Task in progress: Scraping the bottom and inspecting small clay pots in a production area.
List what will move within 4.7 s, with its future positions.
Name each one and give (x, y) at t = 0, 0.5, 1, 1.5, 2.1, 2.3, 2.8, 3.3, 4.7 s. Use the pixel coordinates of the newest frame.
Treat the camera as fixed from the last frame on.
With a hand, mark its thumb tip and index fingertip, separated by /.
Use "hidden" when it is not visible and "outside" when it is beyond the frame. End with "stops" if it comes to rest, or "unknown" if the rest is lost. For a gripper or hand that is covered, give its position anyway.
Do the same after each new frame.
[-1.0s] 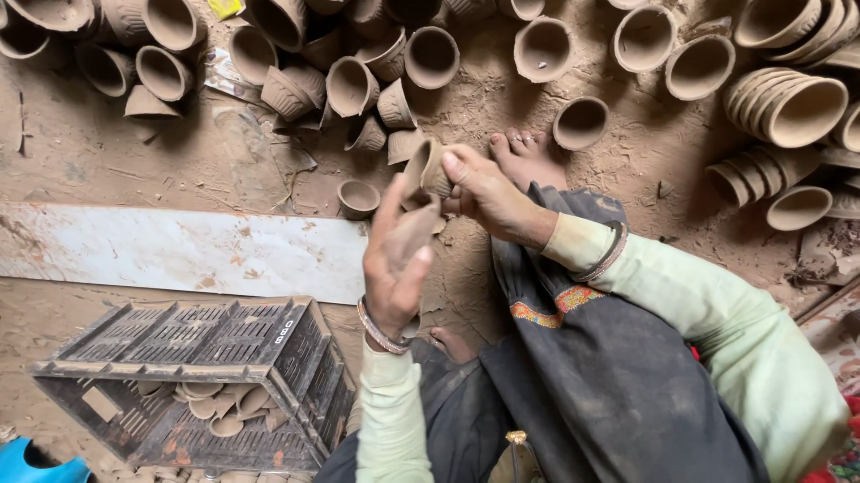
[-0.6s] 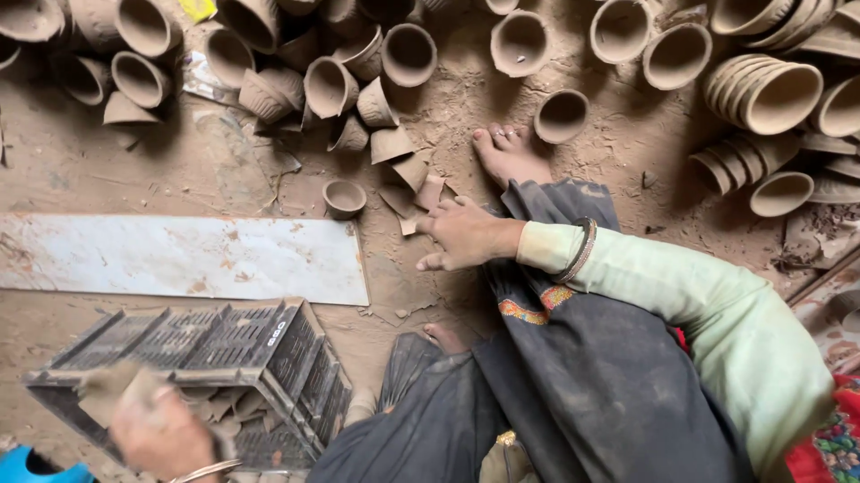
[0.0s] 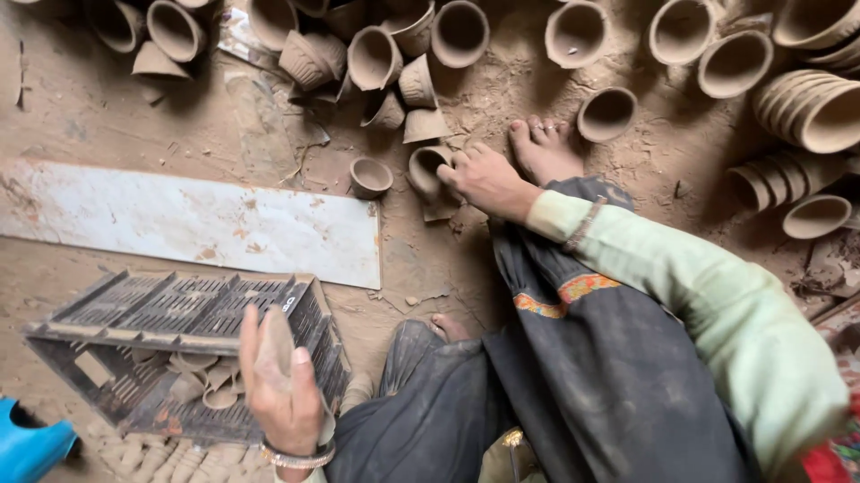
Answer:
small clay pot: (430, 172) (412, 201) (426, 189) (462, 229) (413, 245) (421, 255) (468, 230) (454, 243) (465, 209)
piece of sandpaper: (274, 349) (318, 315) (334, 312) (347, 308) (438, 303) (441, 309) (452, 331) (385, 301) (459, 246)
left hand: (297, 350)/(266, 316) (339, 325)/(319, 280) (354, 323)/(330, 274) (364, 322)/(343, 272) (453, 310)/(433, 269) (449, 317)/(430, 294) (461, 360)/(460, 299) (404, 316)/(395, 263) (495, 249)/(471, 220)
right hand: (456, 179)/(453, 170) (442, 226)/(426, 212) (458, 166)/(434, 195) (458, 182)/(438, 226) (438, 279)/(403, 220) (453, 281)/(402, 225) (443, 189)/(432, 232) (442, 196)/(432, 216) (463, 188)/(449, 193)

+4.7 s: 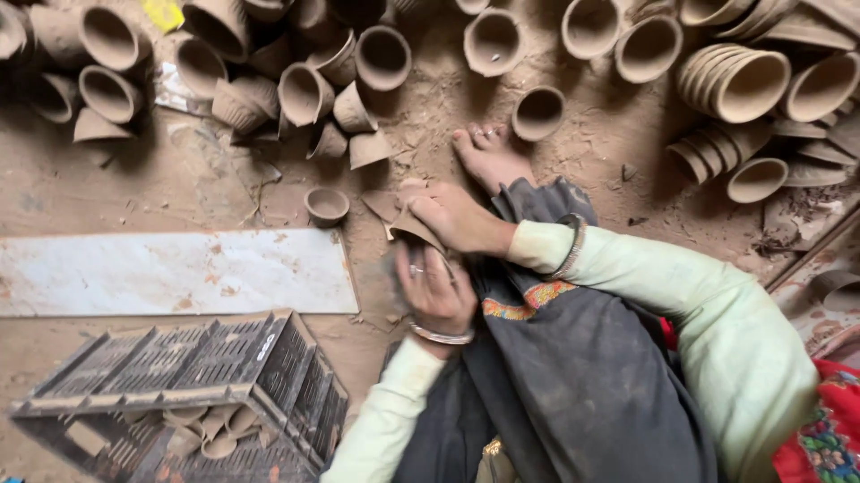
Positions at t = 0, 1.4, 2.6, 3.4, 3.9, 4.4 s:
small clay pot: (417, 228) (412, 231) (450, 214) (426, 231) (424, 209) (421, 221)
piece of sandpaper: (414, 266) (400, 271) (347, 278) (422, 283) (434, 283) (428, 262)
left hand: (450, 262)/(421, 238) (438, 273)/(428, 245) (322, 298)/(311, 250) (460, 275)/(461, 254) (406, 233)/(425, 208) (460, 247)/(454, 245)
right hand: (411, 208)/(402, 214) (400, 234)/(400, 212) (435, 175)/(409, 199) (423, 213)/(410, 203) (418, 219)/(420, 195) (416, 203)/(421, 199)

